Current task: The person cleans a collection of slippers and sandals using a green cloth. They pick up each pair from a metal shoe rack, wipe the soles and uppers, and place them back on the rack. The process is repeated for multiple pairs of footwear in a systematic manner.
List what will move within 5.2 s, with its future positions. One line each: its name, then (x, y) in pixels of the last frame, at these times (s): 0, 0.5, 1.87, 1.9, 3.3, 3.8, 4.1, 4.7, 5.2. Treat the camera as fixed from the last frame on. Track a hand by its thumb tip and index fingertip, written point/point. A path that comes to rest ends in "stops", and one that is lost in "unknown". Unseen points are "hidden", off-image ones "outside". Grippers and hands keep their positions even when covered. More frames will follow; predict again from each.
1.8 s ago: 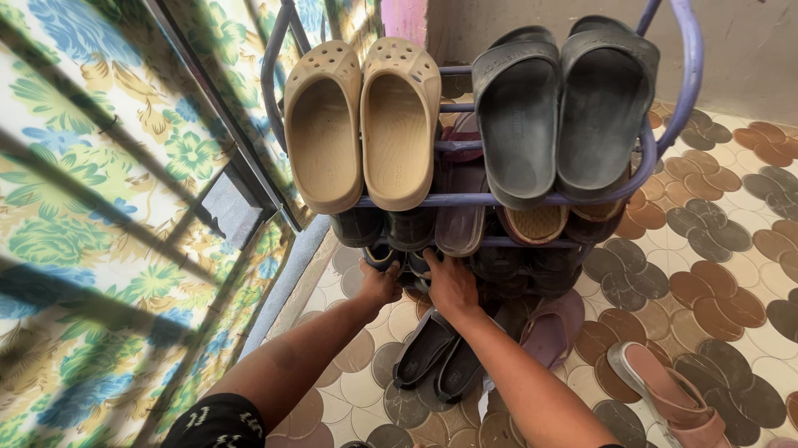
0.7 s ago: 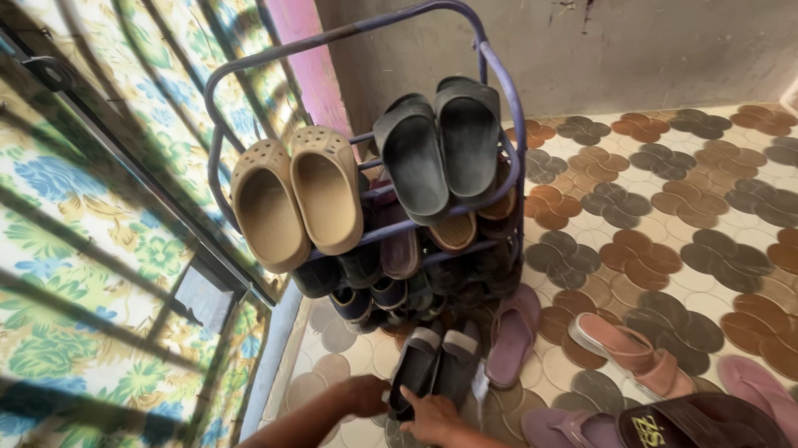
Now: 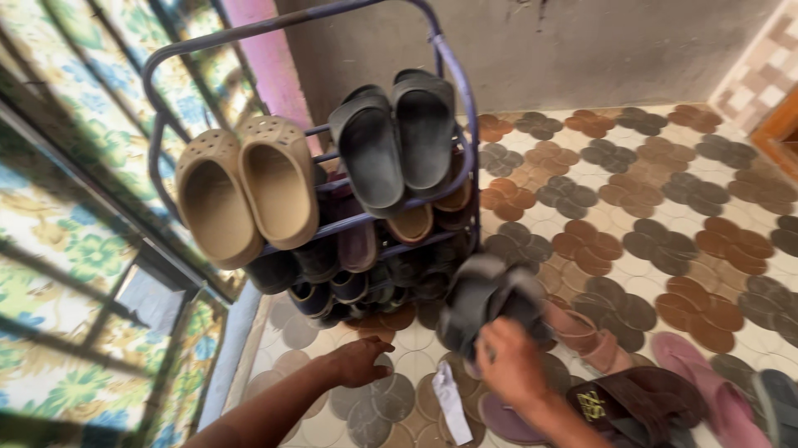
grey slip-on shoe with pale band: (470, 302) (539, 307) (434, 367) (434, 367) (470, 309) (509, 283) (487, 314) (488, 300) (482, 309)
grey slip-on shoe with pale band: (517, 311) (595, 326) (570, 383) stops
green cloth: hidden hidden (564, 389) (563, 388) (511, 301) (591, 286) (541, 341) (525, 300) (557, 276)
left hand: (388, 374)/(390, 347) (466, 368)/(477, 337) (455, 381)/(442, 365) (448, 387)/(436, 370) (476, 281)/(492, 269) (475, 308)/(497, 283) (493, 291)/(497, 298) (488, 260)/(532, 281) (540, 321)/(538, 308)
right hand: (480, 340)/(485, 339) (527, 337)/(530, 329) (559, 373)/(559, 373) (556, 371)/(557, 373) (505, 315)/(508, 293) (579, 294)/(577, 286) (560, 336)/(553, 312) (552, 315)/(536, 277) (589, 267)/(578, 245)

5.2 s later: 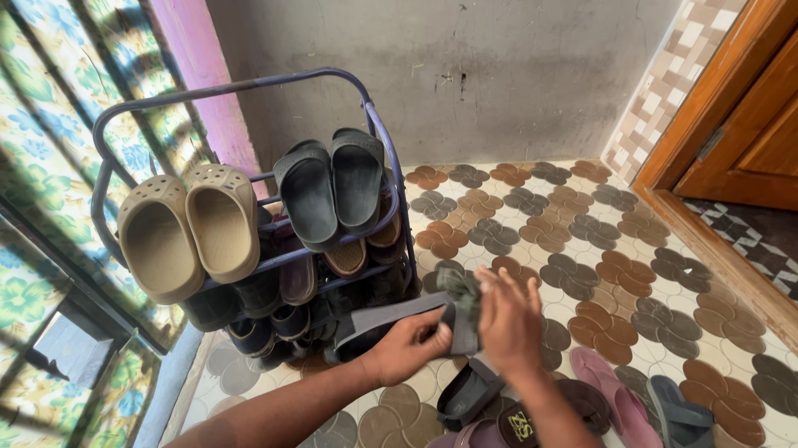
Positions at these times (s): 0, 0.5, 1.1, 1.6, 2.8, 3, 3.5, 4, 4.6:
grey slip-on shoe with pale band: (405, 327) (394, 321) (374, 321) (391, 353) (423, 364) (420, 378) (413, 365) (411, 332) (412, 338)
green cloth: (459, 292) outside (413, 430) (439, 418) (468, 362) (450, 386) (460, 331) (484, 330) (434, 349)
left hand: (447, 330)/(452, 324) (421, 297)/(423, 308) (397, 337)/(395, 344) (394, 371)/(402, 321) (423, 369)/(438, 322) (421, 396)/(453, 337) (408, 415)/(459, 368) (417, 384)/(461, 384) (414, 323)/(414, 315)
right hand: (484, 285)/(477, 268) (430, 347)/(453, 302) outside (455, 411)/(443, 396) (464, 375)/(461, 354) (442, 391)/(430, 367) (456, 334)/(449, 322) (484, 327)/(464, 321) (445, 367)/(447, 320)

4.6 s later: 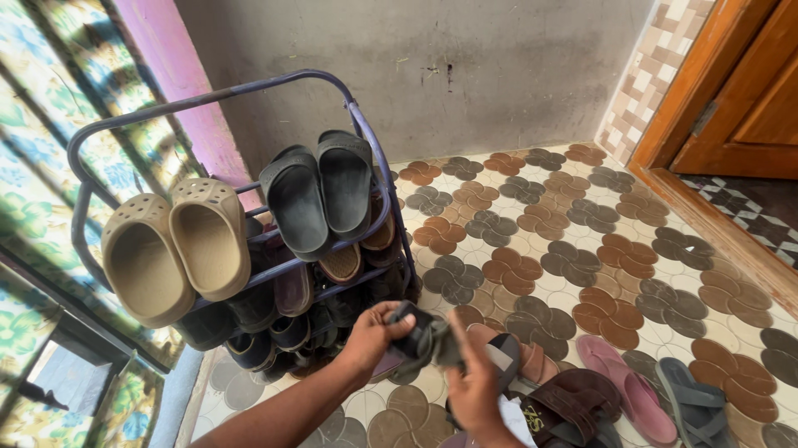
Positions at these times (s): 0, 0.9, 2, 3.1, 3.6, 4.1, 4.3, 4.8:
grey slip-on shoe with pale band: (411, 333) (400, 333) (365, 271) (203, 221) (145, 235) (146, 256) stops
green cloth: (434, 345) (422, 309) (439, 386) hidden (249, 296) (243, 299) hidden hidden
pair of beige clogs: (176, 250) (176, 250) (176, 250) (143, 260) outside outside (239, 447) (223, 436)
left hand: (412, 319)/(412, 309) (381, 280)/(397, 284) (393, 372)/(391, 362) (153, 274)/(149, 237) outside outside outside (422, 382)/(415, 357)
right hand: (446, 362)/(445, 313) (427, 335)/(412, 317) (404, 322)/(403, 340) (283, 239)/(254, 222) (201, 245)/(178, 233) (175, 249)/(173, 240) (238, 282)/(235, 275) (439, 384)/(447, 362)

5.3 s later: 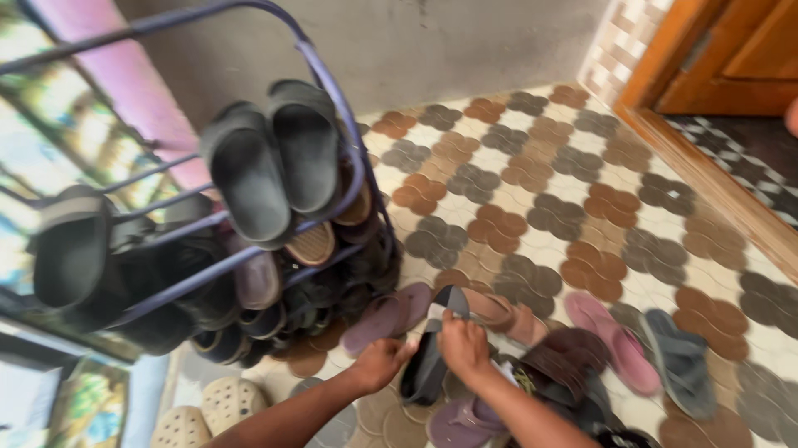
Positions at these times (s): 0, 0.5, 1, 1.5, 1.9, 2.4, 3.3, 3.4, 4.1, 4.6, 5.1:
grey slip-on shoe with pale band: (433, 346) (268, 341) (253, 447) (301, 412) (244, 421) (327, 340) (242, 383) (253, 379) (247, 393) (234, 360) (245, 380)
green cloth: hidden (410, 380) (360, 356) (409, 309) (331, 353) (347, 395) (432, 331) (417, 322) (406, 293) (398, 271) (344, 348)
left hand: (414, 345)/(401, 360) (314, 301)/(309, 278) (338, 319)/(361, 313) (335, 305)/(372, 305) (320, 294)/(336, 296) (347, 338)/(369, 328) (271, 277)/(296, 283) (307, 292)/(306, 280) (290, 299)/(315, 272) (232, 291)/(261, 250) (308, 298)/(311, 278)
right hand: (444, 331)/(449, 323) (369, 307)/(368, 304) (353, 331)/(360, 264) (384, 303)/(391, 284) (347, 343)/(350, 326) (360, 397)/(351, 328) (427, 298)/(413, 288) (418, 295)/(407, 285) (339, 304)/(310, 283) (406, 238)/(391, 227) (302, 346)/(312, 321)

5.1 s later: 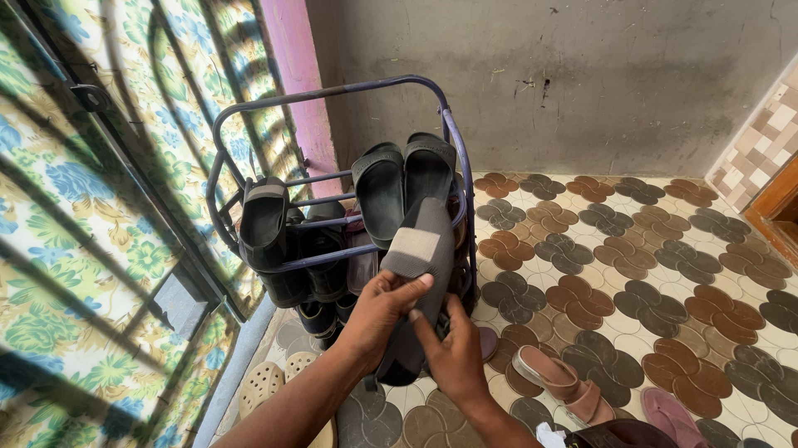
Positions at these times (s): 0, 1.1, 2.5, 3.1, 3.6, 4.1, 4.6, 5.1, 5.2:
grey slip-on shoe with pale band: (415, 284) (369, 264) (346, 259) (351, 277) (348, 252) (396, 292) (366, 273) (369, 267) (371, 267)
green cloth: (436, 330) (418, 340) (393, 309) (377, 334) (374, 343) (461, 262) (462, 281) (443, 308) (443, 298)
left hand: (426, 280)/(426, 271) (347, 242)/(363, 236) (323, 231)/(349, 236) (318, 236)/(354, 251) (312, 225)/(344, 229) (386, 267)/(392, 276) (415, 306)/(418, 298) (406, 303)/(410, 285) (399, 307)/(410, 292)
right hand: (410, 316)/(417, 304) (433, 360)/(406, 334) (428, 331)/(404, 305) (397, 352)/(366, 322) (390, 359)/(375, 344) (462, 299)/(454, 279) (461, 282)/(458, 273) (440, 305)/(438, 296) (440, 291)/(438, 282)

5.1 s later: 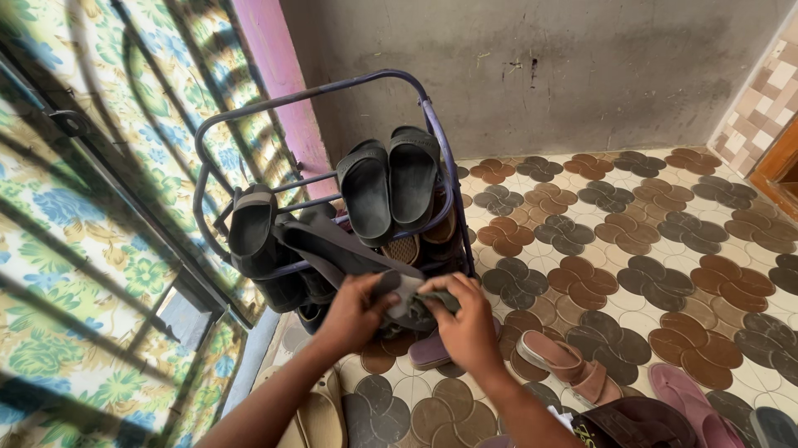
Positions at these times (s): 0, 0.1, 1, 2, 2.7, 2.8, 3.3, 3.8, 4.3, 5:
grey slip-on shoe with pale band: (355, 268) (356, 268) (365, 268) (312, 215) (286, 216) (284, 216) (294, 221) stops
green cloth: (430, 302) (430, 292) (404, 361) hidden hidden hidden hidden hidden (564, 290) (503, 276)
black slide sandal: (414, 177) (414, 177) (414, 177) (414, 177) (414, 177) (414, 177) (412, 175) (429, 247) (473, 293) (466, 294)
left hand: (395, 301)/(398, 282) (389, 305)/(398, 289) (387, 275)/(365, 239) (271, 272)/(253, 252) (294, 261)/(283, 231) (314, 264)/(311, 239) (376, 289)/(383, 266) (415, 256)/(403, 251) (441, 310)/(446, 271) (441, 312)/(450, 270)
right hand: (428, 300)/(425, 291) (426, 286)/(423, 277) (388, 360)/(402, 330) (303, 251)/(318, 238) (306, 247)/(323, 226) (335, 238)/(351, 223) (414, 229)/(417, 226) (440, 335)/(437, 322) (564, 292)/(570, 278) (524, 303)/(501, 276)

